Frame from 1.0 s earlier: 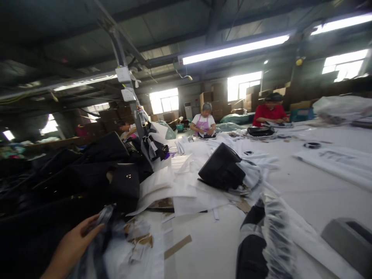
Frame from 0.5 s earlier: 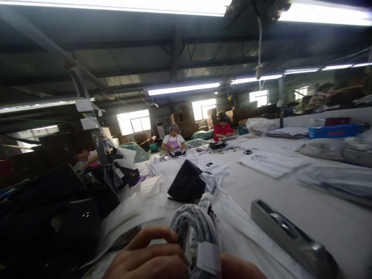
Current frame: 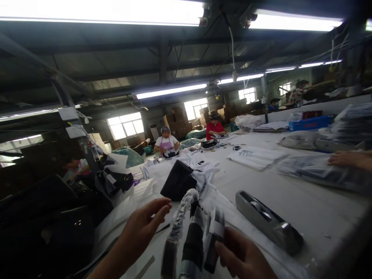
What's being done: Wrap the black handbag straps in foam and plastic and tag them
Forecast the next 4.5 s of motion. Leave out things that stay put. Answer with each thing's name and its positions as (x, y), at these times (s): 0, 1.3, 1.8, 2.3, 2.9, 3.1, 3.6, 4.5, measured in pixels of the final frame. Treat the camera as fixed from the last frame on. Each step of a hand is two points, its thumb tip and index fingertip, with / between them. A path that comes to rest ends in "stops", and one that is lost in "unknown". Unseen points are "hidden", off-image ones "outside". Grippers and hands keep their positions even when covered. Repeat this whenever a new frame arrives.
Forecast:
black handbag with foam-wrapped body: (189, 244) (188, 244) (177, 247) (162, 250) (158, 265) (158, 267) (149, 275) (152, 275)
small paper wrapping strip: hidden hidden hidden (193, 223) (165, 237) (164, 237) (159, 238) (151, 239)

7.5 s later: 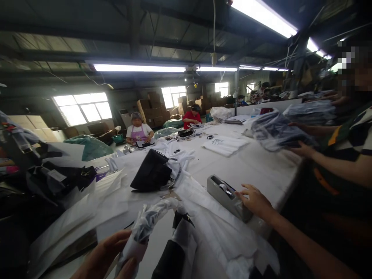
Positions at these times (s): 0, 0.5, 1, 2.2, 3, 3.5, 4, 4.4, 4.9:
black handbag with foam-wrapped body: hidden hidden hidden outside (139, 262) (146, 245) (151, 233) stops
coiled plastic-wrapped shoulder strap: hidden hidden hidden (154, 234) (135, 199) hidden hidden hidden hidden
small paper wrapping strip: hidden hidden hidden (144, 257) (141, 201) hidden hidden hidden hidden
brown hang tag with string: hidden hidden hidden hidden hidden outside outside (57, 278) (97, 274)
right hand: (236, 192)/(239, 197) (246, 198)/(244, 201) (242, 213)/(242, 218) (145, 260)/(155, 264) (137, 203)/(145, 204) unknown

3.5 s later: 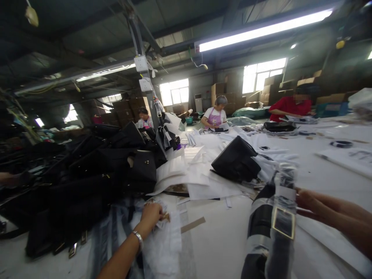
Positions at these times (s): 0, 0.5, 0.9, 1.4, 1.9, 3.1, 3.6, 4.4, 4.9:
brown hang tag with string: (165, 217) (160, 208) (232, 234) (274, 266) outside outside outside outside (304, 250)
left hand: (168, 211)/(165, 209) (165, 167)/(163, 164) (230, 173)/(221, 161) (241, 184)/(220, 166) (236, 192)/(233, 177) (249, 265)/(256, 263) outside/(273, 273) (295, 252)/(289, 244) (295, 254)/(285, 258)

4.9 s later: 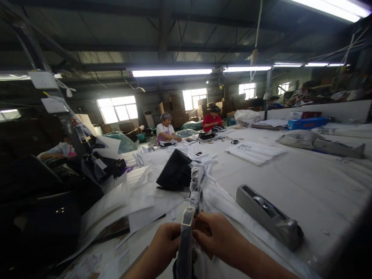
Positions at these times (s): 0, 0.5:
brown hang tag with string: (202, 231) (206, 267)
left hand: (196, 239)/(195, 246) (153, 252)/(159, 252)
right hand: (196, 234)/(194, 234) (209, 260)/(201, 248)

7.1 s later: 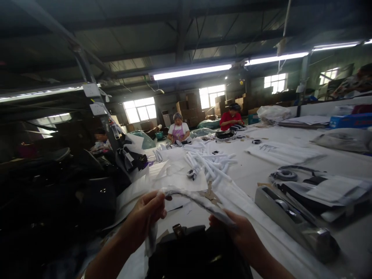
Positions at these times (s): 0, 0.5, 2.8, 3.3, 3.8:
black handbag with gold clasp: (196, 254) (205, 239) (213, 258) stops
left hand: (165, 191)/(168, 204) (195, 204)/(198, 191) unknown
right hand: (216, 215)/(211, 219) (194, 254)/(193, 235) outside outside outside

